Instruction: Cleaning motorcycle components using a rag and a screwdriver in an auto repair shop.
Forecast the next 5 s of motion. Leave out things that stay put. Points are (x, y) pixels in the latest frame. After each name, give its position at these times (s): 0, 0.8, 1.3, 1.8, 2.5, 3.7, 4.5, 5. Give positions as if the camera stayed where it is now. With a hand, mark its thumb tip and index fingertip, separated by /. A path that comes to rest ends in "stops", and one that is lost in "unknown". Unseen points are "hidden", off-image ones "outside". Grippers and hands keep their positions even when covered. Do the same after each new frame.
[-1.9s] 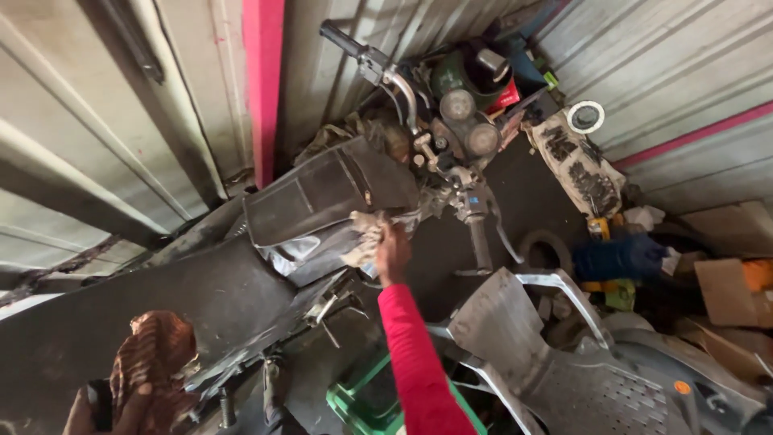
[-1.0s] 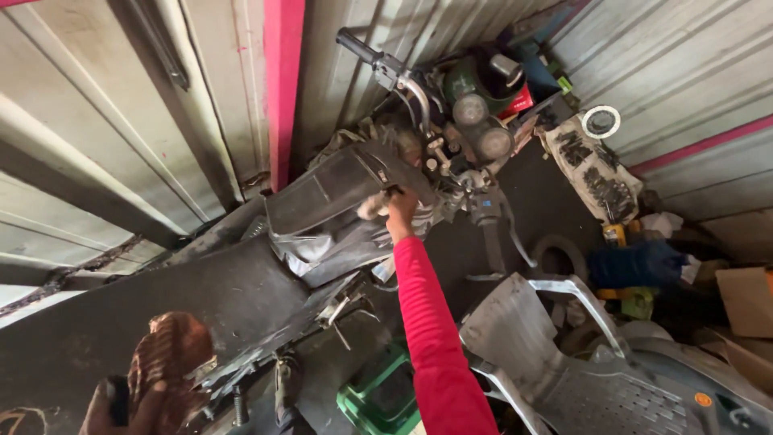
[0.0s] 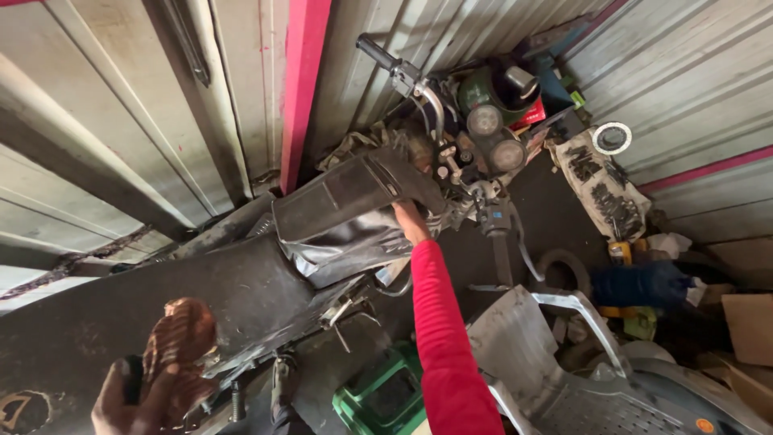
brown striped rag: (181, 347) (241, 261) (242, 186) (201, 223) (128, 272) outside outside outside
small black motorcycle part: (132, 378) (210, 269) (204, 187) (116, 228) (93, 282) outside outside outside
left hand: (175, 375)/(160, 366) (239, 269)/(229, 265) (229, 185)/(230, 179) (99, 235)/(130, 223) (83, 290)/(116, 280) outside outside outside
right hand: (393, 195)/(396, 193) (457, 177)/(459, 179) (437, 170)/(444, 164) (246, 181)/(245, 177) (105, 281)/(94, 242) outside unknown

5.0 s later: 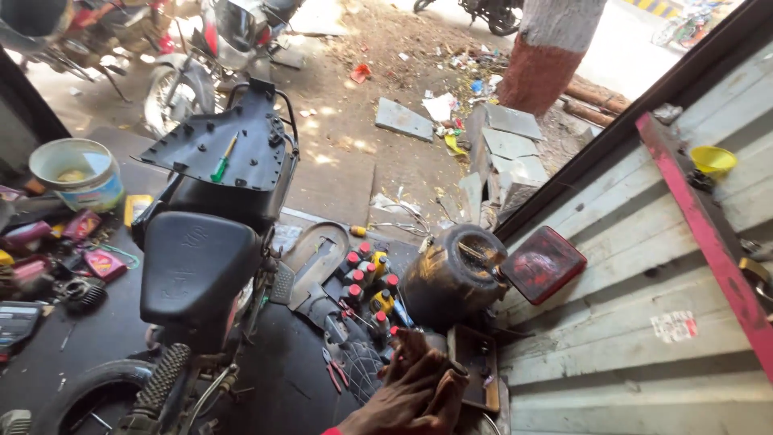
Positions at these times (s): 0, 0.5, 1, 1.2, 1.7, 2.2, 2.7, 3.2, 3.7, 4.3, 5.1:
brown striped rag: (414, 353) (400, 376) (382, 348) (382, 339) (375, 330) (360, 312) (337, 249) (266, 249) (246, 225) (172, 170) (267, 34)
small black motorcycle part: (454, 370) (340, 313) (370, 350) (367, 347) (357, 345) (349, 327) (319, 246) (236, 235) (224, 229) (145, 186) (252, 71)
left hand: (442, 411)/(449, 376) (428, 349)/(420, 283) (350, 328)/(374, 308) (363, 341)/(369, 313) (370, 351)/(364, 318) (347, 338)/(331, 315) (304, 298)/(304, 303) (234, 232)/(235, 237) (226, 226)/(225, 230) (150, 185)/(145, 184) (253, 70)/(242, 67)
right hand: (476, 385)/(445, 347) (454, 346)/(430, 339) (395, 326)/(378, 319) (390, 324)/(373, 312) (384, 324)/(374, 310) (363, 305)/(352, 296) (329, 250)/(332, 244) (282, 250)/(277, 245) (237, 229)/(246, 221) (166, 170)/(164, 172) (264, 35)/(259, 37)

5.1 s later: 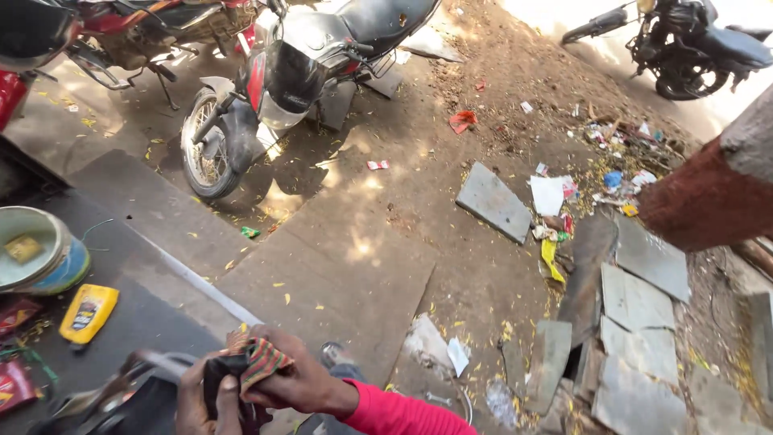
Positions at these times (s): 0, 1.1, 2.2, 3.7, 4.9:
brown striped rag: (260, 360) (367, 90) (195, 112) outside outside
small black motorcycle part: (225, 378) (341, 113) (156, 122) outside outside
left hand: (225, 380)/(212, 360) (344, 103)/(342, 100) (147, 110)/(145, 110) outside outside
right hand: (245, 380)/(240, 364) (380, 70)/(370, 73) (191, 105)/(185, 101) outside outside

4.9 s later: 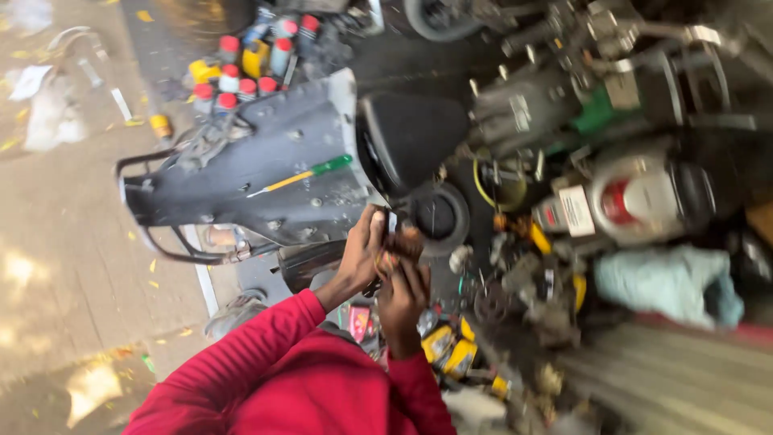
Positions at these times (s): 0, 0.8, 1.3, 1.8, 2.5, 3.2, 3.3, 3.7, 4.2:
brown striped rag: (402, 250) (310, 255) (289, 295) (271, 255) (233, 244) (256, 252) (228, 225) (215, 285) (225, 251)
small black motorcycle part: (385, 232) (253, 239) (215, 250) (216, 238) (145, 286) (94, 352) (116, 342) (120, 329) (155, 359)
left hand: (381, 217)/(386, 221) (262, 229)/(252, 215) (211, 232)/(205, 227) (223, 232)/(211, 227) (149, 280)/(136, 269) (70, 373)/(80, 320) (100, 365)/(104, 313) (99, 337)/(81, 301) (121, 356)/(108, 321)
right hand: (391, 271)/(393, 257) (301, 248)/(305, 232) (284, 246)/(281, 243) (270, 247)/(251, 228) (232, 229)/(206, 213) (230, 208)/(211, 209) (230, 193)/(214, 192) (216, 299)/(182, 285) (230, 198)/(207, 196)

